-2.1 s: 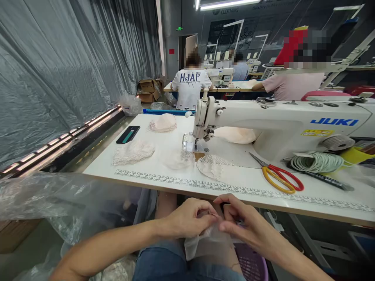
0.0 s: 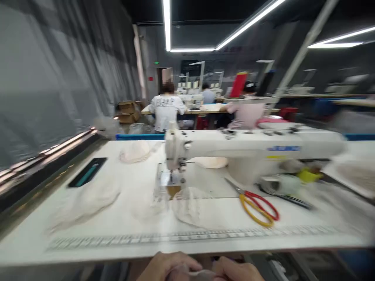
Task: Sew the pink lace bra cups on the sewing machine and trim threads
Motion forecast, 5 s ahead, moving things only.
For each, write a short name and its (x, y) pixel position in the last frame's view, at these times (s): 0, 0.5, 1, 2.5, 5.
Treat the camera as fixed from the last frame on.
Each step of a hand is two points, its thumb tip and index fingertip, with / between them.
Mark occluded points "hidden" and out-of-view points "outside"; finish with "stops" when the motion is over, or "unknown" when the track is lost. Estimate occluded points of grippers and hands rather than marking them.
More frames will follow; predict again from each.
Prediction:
sheer white mesh piece: hidden hidden (333, 243) (323, 241) outside

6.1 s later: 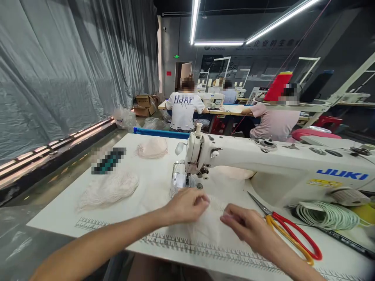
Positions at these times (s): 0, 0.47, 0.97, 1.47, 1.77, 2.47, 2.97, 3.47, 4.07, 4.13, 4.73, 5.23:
sheer white mesh piece: (210, 222) (224, 194) (225, 193) hidden hidden hidden hidden hidden hidden hidden hidden hidden
pale pink lace bra cup: (161, 199) (171, 209) (173, 209) (175, 209) (178, 210) (166, 212) (187, 221) (180, 217) (176, 218) (176, 218) (179, 217) (187, 211)
left hand: (208, 209)/(208, 211) (169, 209)/(174, 203) unknown
right hand: (221, 216)/(233, 230) (232, 189)/(227, 191) (222, 174)/(223, 170) unknown

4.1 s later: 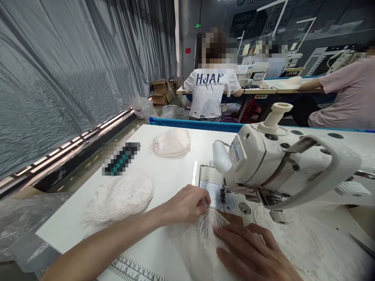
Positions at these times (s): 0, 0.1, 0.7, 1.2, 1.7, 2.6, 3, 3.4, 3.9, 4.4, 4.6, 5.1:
pale pink lace bra cup: (202, 240) (202, 240) (208, 239) (222, 233) (226, 221) (232, 223) (227, 219) (227, 217) (228, 216) (220, 197) (217, 188) (216, 188)
left hand: (206, 208)/(210, 209) (207, 209)/(211, 209) (215, 211)/(211, 201) (217, 211)/(218, 216) (220, 202)/(217, 210) (219, 224)/(225, 228) (223, 234)/(229, 242) (223, 241)/(225, 249) (228, 247)/(231, 248) (230, 230)/(229, 218) (226, 216)/(227, 205) (230, 227)/(227, 212)
right hand: (232, 262)/(219, 250) (230, 257)/(219, 248) (233, 261)/(222, 238) (241, 265)/(232, 225) (242, 245)/(232, 216) (246, 243)/(236, 238) (251, 256)/(238, 257) (256, 254)/(238, 256) (246, 276)/(237, 263) (241, 242)/(233, 208) (239, 224)/(234, 206) (240, 247)/(232, 211)

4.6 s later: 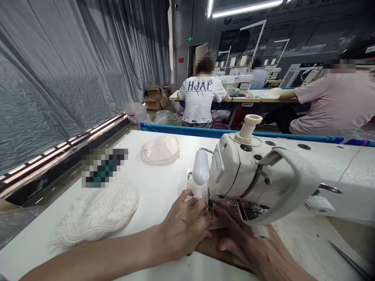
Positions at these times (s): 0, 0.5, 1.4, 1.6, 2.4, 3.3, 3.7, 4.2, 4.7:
pale pink lace bra cup: (202, 197) (202, 197) (201, 195) (194, 193) outside hidden hidden hidden hidden
left hand: (211, 228)/(212, 215) (214, 240)/(212, 223) (209, 217)/(205, 208) (209, 229)/(197, 210) outside unknown
right hand: (221, 238)/(218, 216) (223, 262)/(217, 222) (225, 242)/(219, 220) (224, 247)/(217, 227) outside unknown

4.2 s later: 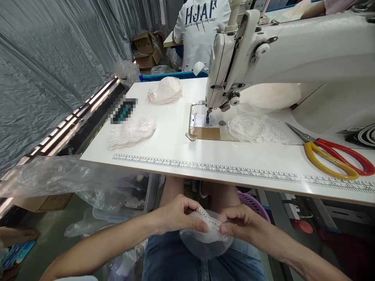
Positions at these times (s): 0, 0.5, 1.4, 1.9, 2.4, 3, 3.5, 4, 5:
pale pink lace bra cup: (207, 233) (210, 226) (213, 234) (213, 232) (210, 226) (211, 231) (212, 229) (209, 227) (219, 247)
left hand: (215, 229)/(204, 226) (213, 216)/(201, 228) (218, 228)/(210, 225) (215, 243)/(208, 230) (210, 234)/(206, 224) (210, 223)/(205, 230) (210, 225)/(210, 228) (216, 228)/(208, 229) (218, 230)/(204, 224)
right hand: (218, 229)/(223, 239) (216, 227)/(226, 236) (225, 253)/(219, 237) (220, 229)/(225, 239) (216, 228)/(225, 238) (218, 232)/(231, 243) (214, 230)/(226, 244) (219, 235)/(221, 238) (235, 241)/(225, 227)

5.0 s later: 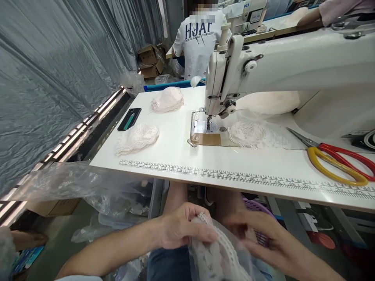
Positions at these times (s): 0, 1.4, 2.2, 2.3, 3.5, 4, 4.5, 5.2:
pale pink lace bra cup: (218, 251) (185, 154) (200, 140) (201, 140) (197, 126) (195, 123) (194, 133) (194, 174)
left hand: (216, 234)/(205, 228) (199, 140)/(196, 141) unknown
right hand: (235, 247)/(226, 233) (211, 159)/(201, 152) (215, 137)/(207, 139) (215, 137)/(207, 138) (218, 136)/(213, 133) (217, 136)/(213, 132) (213, 135)/(212, 130) (204, 159)/(207, 168)

